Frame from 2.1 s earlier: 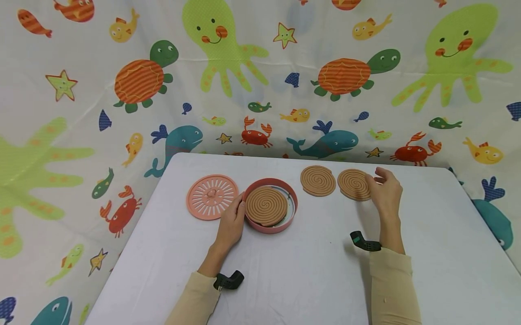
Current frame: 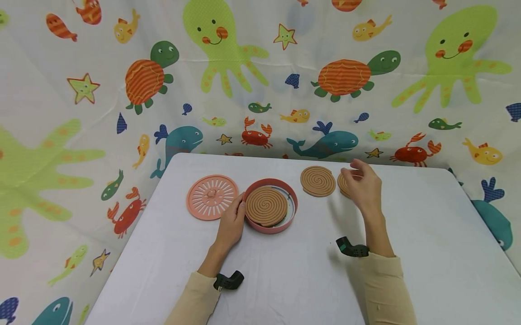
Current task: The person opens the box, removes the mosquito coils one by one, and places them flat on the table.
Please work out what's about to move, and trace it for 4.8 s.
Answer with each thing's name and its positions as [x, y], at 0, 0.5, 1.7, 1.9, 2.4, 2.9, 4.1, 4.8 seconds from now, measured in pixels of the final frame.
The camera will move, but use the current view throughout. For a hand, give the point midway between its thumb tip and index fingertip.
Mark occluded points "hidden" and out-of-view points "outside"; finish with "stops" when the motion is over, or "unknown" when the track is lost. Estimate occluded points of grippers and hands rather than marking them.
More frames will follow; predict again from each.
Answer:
right hand: [346, 164] [340, 165] [316, 173] [311, 175] [299, 181] [289, 185] [274, 198] [273, 206]

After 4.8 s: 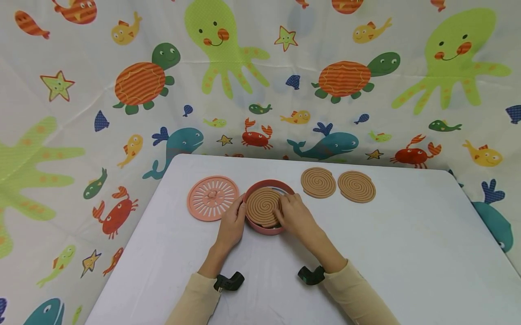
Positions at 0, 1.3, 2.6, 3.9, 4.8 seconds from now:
tan spiral mosquito coil: [266, 207] [266, 205] [264, 205] [272, 195] [290, 182]
right hand: [273, 206] [271, 202] [270, 200] [281, 190] [301, 178]

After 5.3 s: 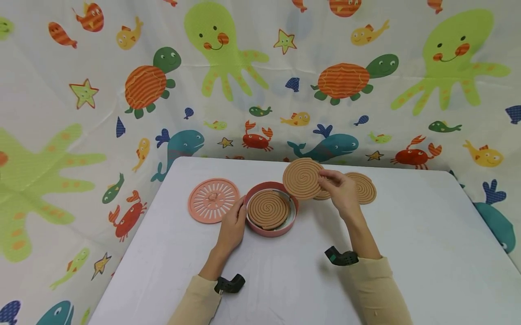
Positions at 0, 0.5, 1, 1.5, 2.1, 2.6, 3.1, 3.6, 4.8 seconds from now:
tan spiral mosquito coil: [304, 179] [319, 173] [335, 171] [353, 170] [370, 174] [382, 179] [390, 182] [394, 184] [396, 187]
right hand: [315, 175] [331, 170] [348, 169] [368, 168] [384, 173] [395, 179] [403, 182] [405, 184] [408, 190]

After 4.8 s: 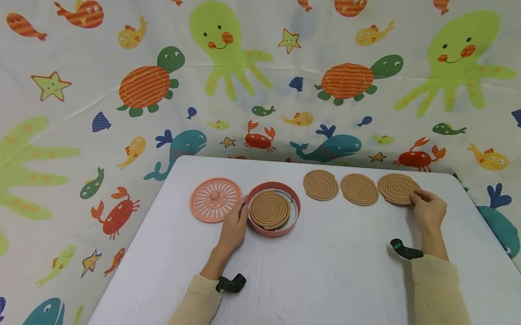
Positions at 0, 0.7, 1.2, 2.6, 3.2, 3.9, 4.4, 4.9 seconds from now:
right hand: [411, 192] [410, 194] [414, 194] [410, 179] [399, 176] [385, 172] [373, 172] [361, 173]

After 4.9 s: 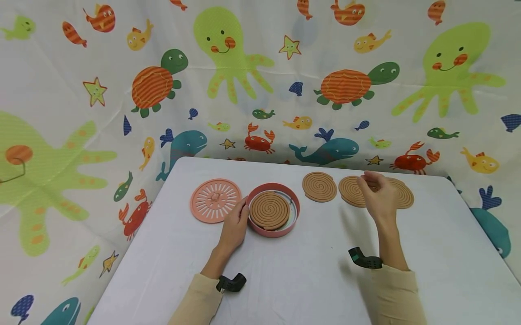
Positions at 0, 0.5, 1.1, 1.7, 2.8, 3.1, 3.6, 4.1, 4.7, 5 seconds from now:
right hand: [359, 174] [345, 176] [329, 176] [308, 181] [281, 194] [278, 196] [276, 198] [274, 203] [274, 207] [274, 207]

